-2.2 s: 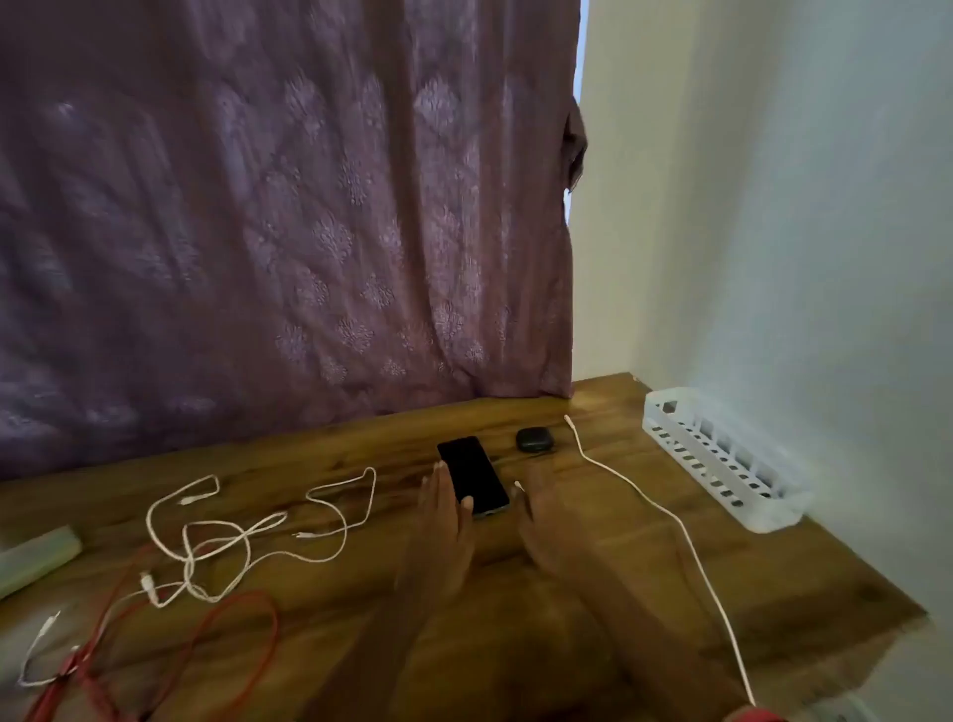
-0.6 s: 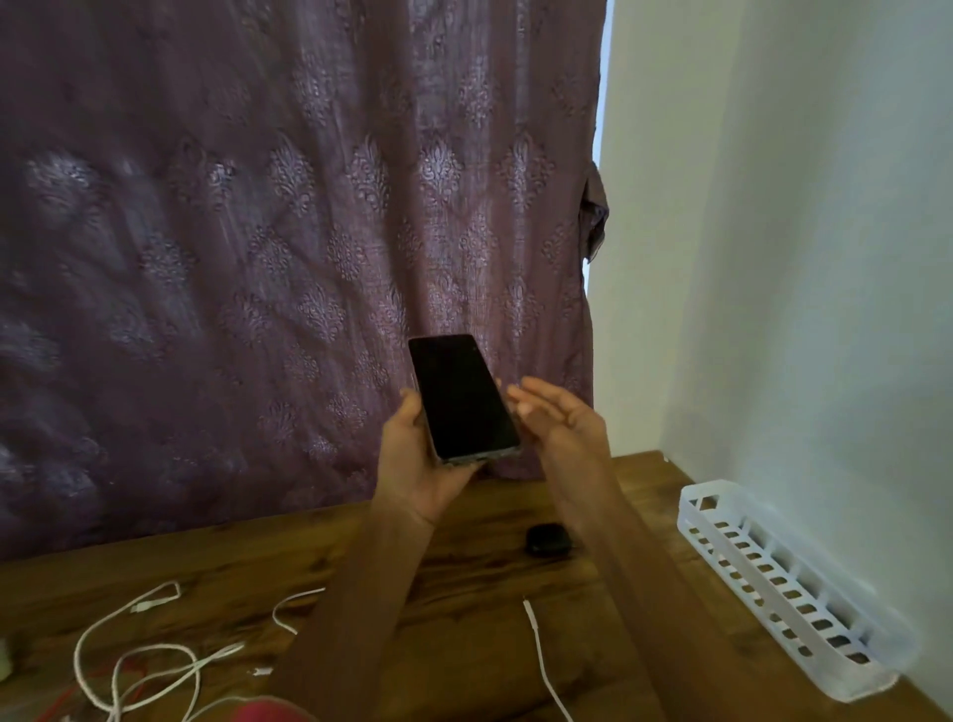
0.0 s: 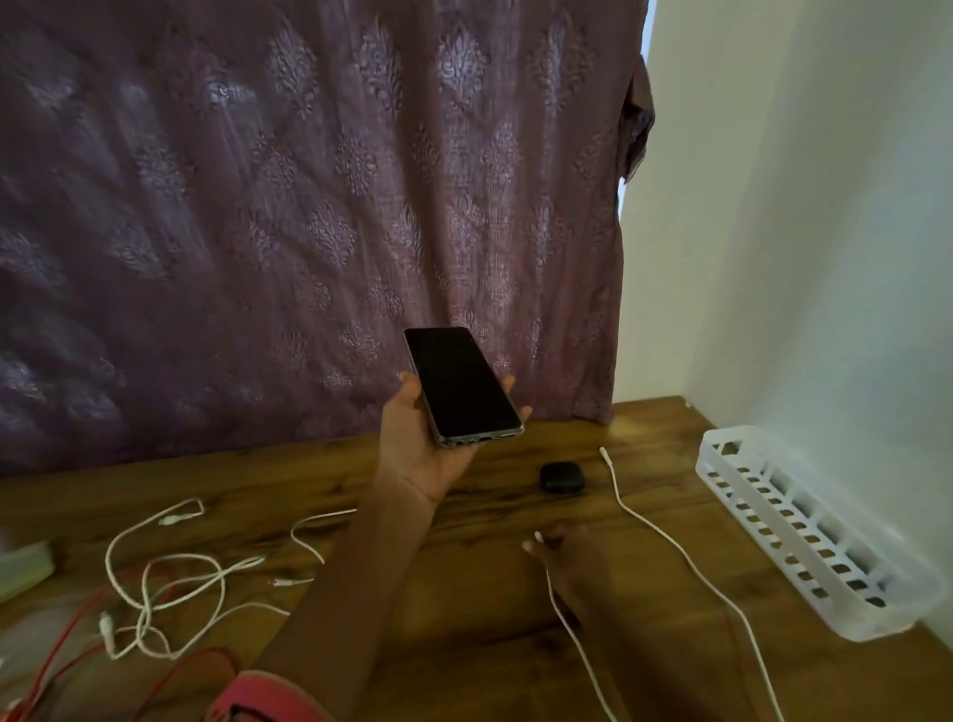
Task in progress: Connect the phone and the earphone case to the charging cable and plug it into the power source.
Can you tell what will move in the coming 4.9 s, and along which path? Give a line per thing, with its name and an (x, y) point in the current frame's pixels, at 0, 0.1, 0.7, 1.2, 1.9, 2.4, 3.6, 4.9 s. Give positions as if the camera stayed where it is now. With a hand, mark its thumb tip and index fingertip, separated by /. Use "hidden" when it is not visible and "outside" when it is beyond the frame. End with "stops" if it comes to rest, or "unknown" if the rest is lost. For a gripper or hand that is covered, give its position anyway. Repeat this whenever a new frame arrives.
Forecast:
black smartphone: (463, 384) (464, 386) (489, 246) (536, 99) (531, 95) (523, 90) (476, 364) (464, 485)
white charging cable: (573, 637) (576, 642) (591, 277) (625, 93) (601, 104) (582, 187) (495, 612) (495, 612)
left hand: (418, 367)/(472, 356) (419, 368)/(473, 359) (432, 223)/(498, 238) (436, 51)/(545, 98) (433, 58)/(567, 96) (466, 82)/(581, 101) (450, 371)/(475, 375) (454, 519)/(438, 495)
right hand: (527, 538)/(538, 549) (532, 536)/(544, 544) (586, 291)/(590, 291) (575, 121)/(573, 107) (573, 105)/(572, 107) (553, 145)/(548, 148) (538, 418)/(518, 411) (517, 548)/(518, 533)

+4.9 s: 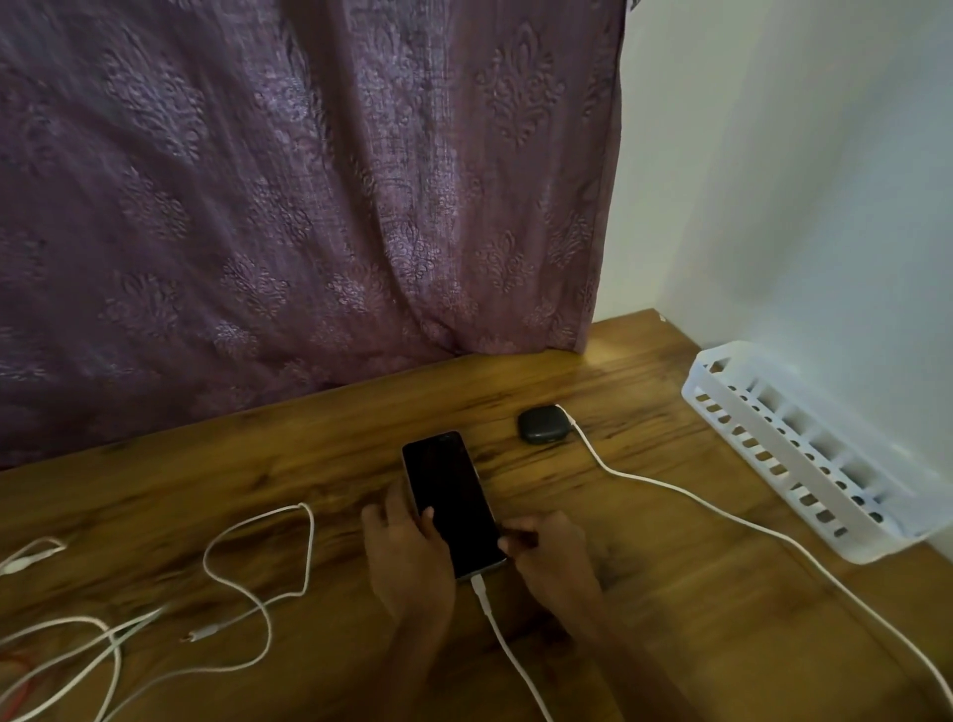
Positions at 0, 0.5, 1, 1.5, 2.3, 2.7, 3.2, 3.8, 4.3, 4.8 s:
black smartphone: (453, 503) (502, 472) stops
black earphone case: (543, 424) (549, 423) (532, 409) (564, 289) outside outside outside outside (626, 349) (554, 478)
white charging cable: (774, 534) (774, 534) (773, 519) (664, 289) hidden hidden hidden outside (692, 508) outside
left hand: (426, 500)/(402, 471) (548, 441)/(524, 391) (541, 426)/(512, 390) (566, 304)/(544, 275) outside outside outside (769, 21)/outside (601, 388)/(586, 324) (541, 487)/(520, 444)
right hand: (508, 523)/(505, 501) (565, 440)/(561, 399) (580, 428)/(578, 428) (653, 312)/(654, 299) outside outside outside outside/(878, 1) (624, 368)/(616, 346) (557, 489)/(559, 481)

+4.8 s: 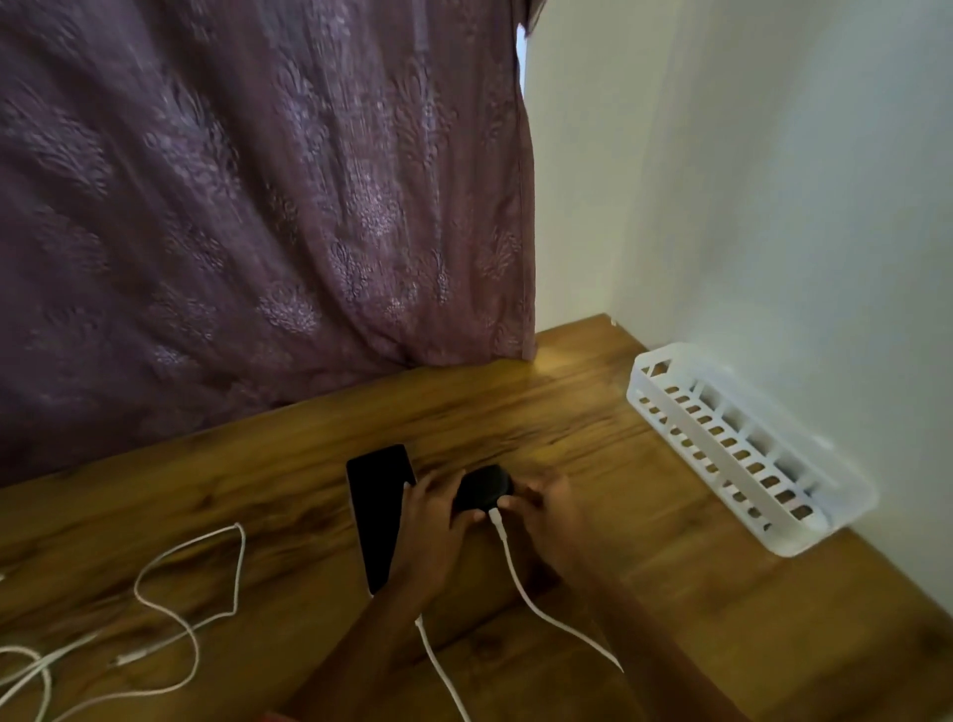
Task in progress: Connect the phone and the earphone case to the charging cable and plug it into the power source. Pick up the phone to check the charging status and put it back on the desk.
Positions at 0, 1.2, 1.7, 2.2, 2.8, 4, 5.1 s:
black smartphone: (380, 512) (380, 512) (380, 512) (380, 512) (380, 512) (380, 512) (393, 489)
left hand: (477, 498)/(459, 456) outside/(903, 662) outside outside outside (442, 606)/(399, 527) (358, 531)/(364, 494)
right hand: (492, 498)/(498, 490) outside outside outside outside (456, 615)/(481, 532) (432, 510)/(421, 488)

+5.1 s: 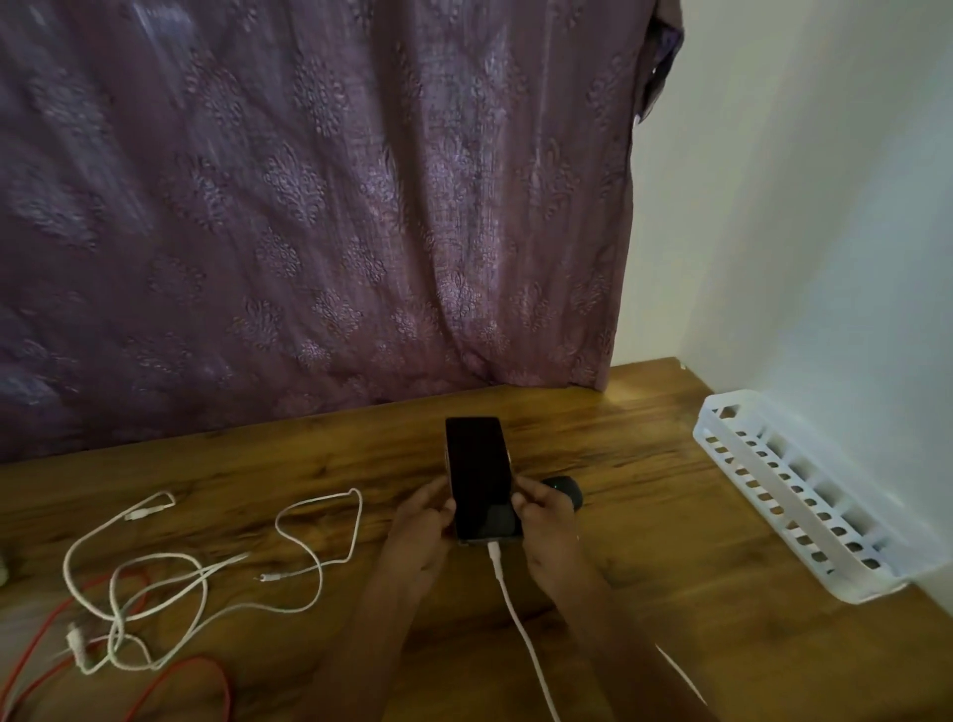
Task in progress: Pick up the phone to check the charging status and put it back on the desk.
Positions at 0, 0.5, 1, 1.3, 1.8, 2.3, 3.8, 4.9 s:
black smartphone: (481, 478) (515, 274) (584, 42) (596, 25) (592, 24) (586, 20) (569, 44) (564, 69)
left hand: (454, 505)/(460, 477) (475, 305)/(483, 259) (518, 122)/(523, 22) (526, 111)/(528, 13) (528, 108)/(529, 9) (519, 109)/(528, 0) (511, 121)/(512, 24) (510, 144)/(509, 48)
right hand: (514, 500)/(504, 481) (560, 305)/(554, 264) (624, 142)/(650, 55) (638, 128)/(670, 37) (636, 124)/(660, 34) (629, 123)/(658, 33) (611, 135)/(644, 55) (617, 153)/(644, 75)

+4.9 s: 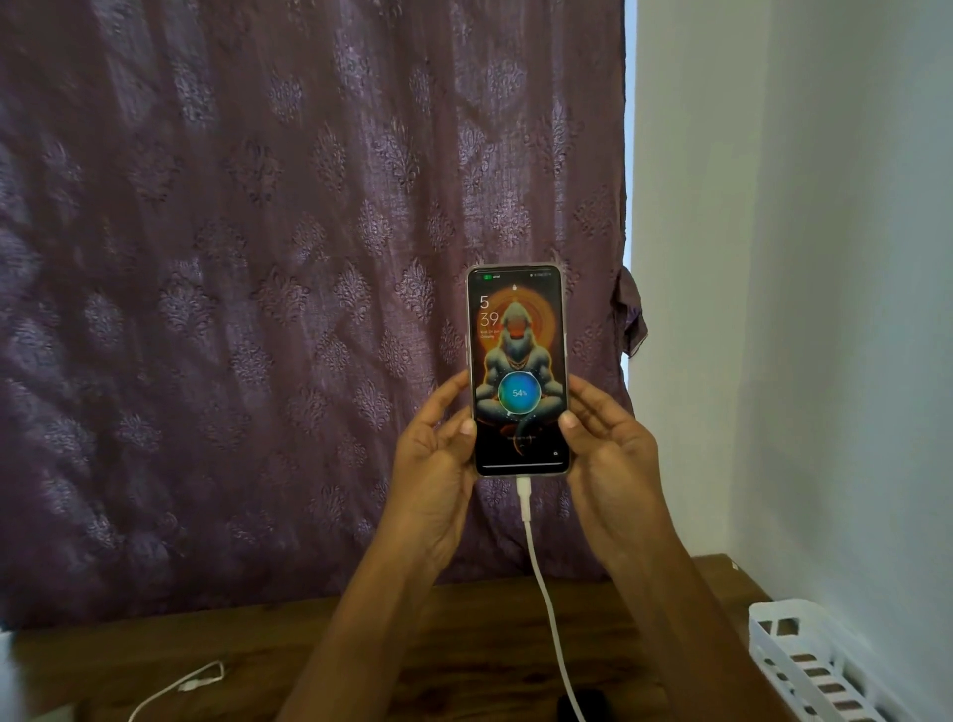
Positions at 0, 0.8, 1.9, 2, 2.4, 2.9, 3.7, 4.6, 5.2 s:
black smartphone: (518, 371) (479, 525) outside outside outside outside stops
black earphone case: (584, 706) (584, 706) (584, 706) (584, 706) (584, 706) (586, 711) (599, 541) (618, 489) (619, 494)
left hand: (483, 414)/(480, 368) (454, 573)/(463, 531) outside outside outside outside/(556, 673) (586, 575)/(576, 510) (602, 530)/(590, 453) (605, 534)/(591, 457)
right hand: (555, 415)/(560, 377) (526, 571)/(521, 534) outside outside outside/(556, 709) outside/(593, 673) (618, 575)/(619, 511) (640, 523)/(650, 452) (640, 528)/(653, 459)

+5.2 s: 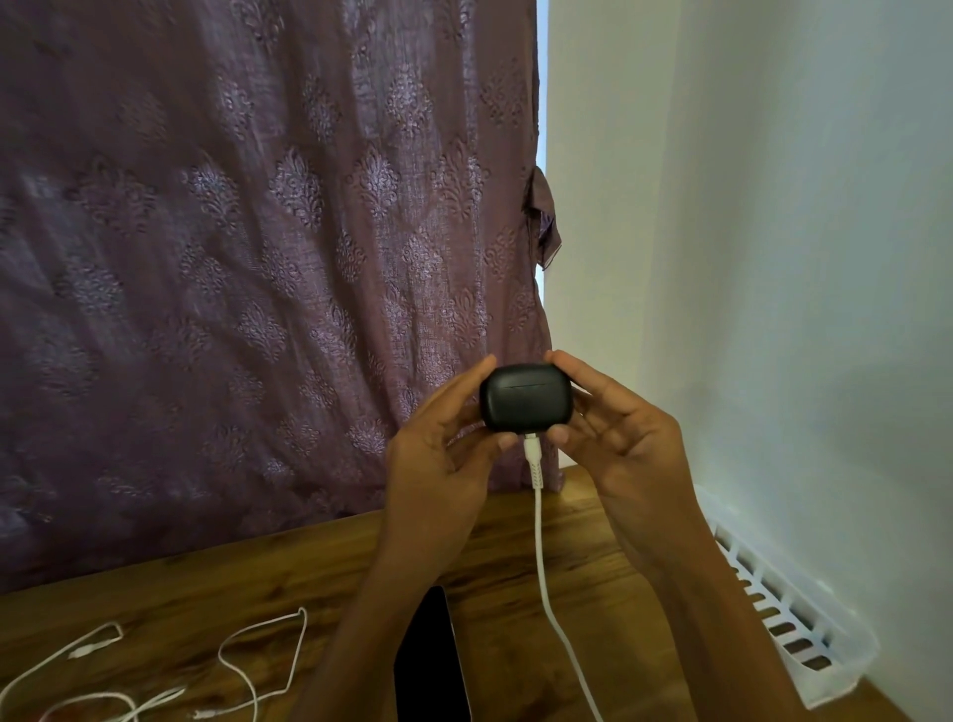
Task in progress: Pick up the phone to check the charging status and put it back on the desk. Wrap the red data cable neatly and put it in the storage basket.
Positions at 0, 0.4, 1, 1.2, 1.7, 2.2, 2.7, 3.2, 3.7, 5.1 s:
black earphone case: (526, 397) (525, 400) (525, 402) (526, 402) (524, 403) (523, 406) (519, 416) (508, 557) (519, 607) (531, 602)
left hand: (513, 440)/(497, 361) (510, 445)/(495, 363) (510, 444)/(495, 365) (510, 445)/(495, 366) (509, 446)/(496, 367) (509, 448)/(495, 368) (505, 457)/(492, 380) (498, 580)/(483, 528) (504, 612)/(487, 570) (810, 637)/(739, 590)
right hand: (548, 430)/(560, 360) (547, 433)/(558, 360) (547, 431)/(559, 363) (546, 433)/(559, 365) (546, 433)/(559, 367) (544, 437)/(557, 366) (540, 447)/(549, 379) (531, 585)/(522, 533) (534, 612)/(528, 573) (849, 628)/(866, 622)

